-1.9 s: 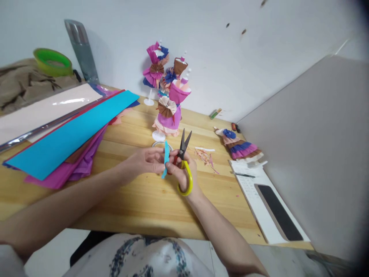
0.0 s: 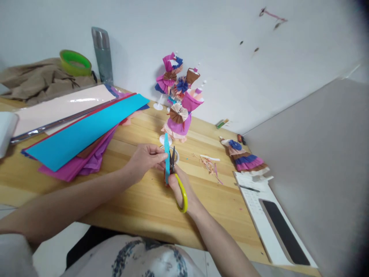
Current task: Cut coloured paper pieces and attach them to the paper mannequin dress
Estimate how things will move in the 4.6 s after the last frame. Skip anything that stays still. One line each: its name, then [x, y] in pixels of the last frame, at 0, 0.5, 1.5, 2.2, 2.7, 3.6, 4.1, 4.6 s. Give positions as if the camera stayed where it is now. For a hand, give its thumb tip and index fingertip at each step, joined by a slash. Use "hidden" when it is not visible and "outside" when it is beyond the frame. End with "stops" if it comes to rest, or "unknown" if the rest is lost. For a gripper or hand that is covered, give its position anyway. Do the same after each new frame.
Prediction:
right hand: [169, 175]/[157, 165] [165, 176]/[156, 165] [162, 172]/[153, 168] [163, 174]/[157, 172] [165, 176]/[156, 171] unknown

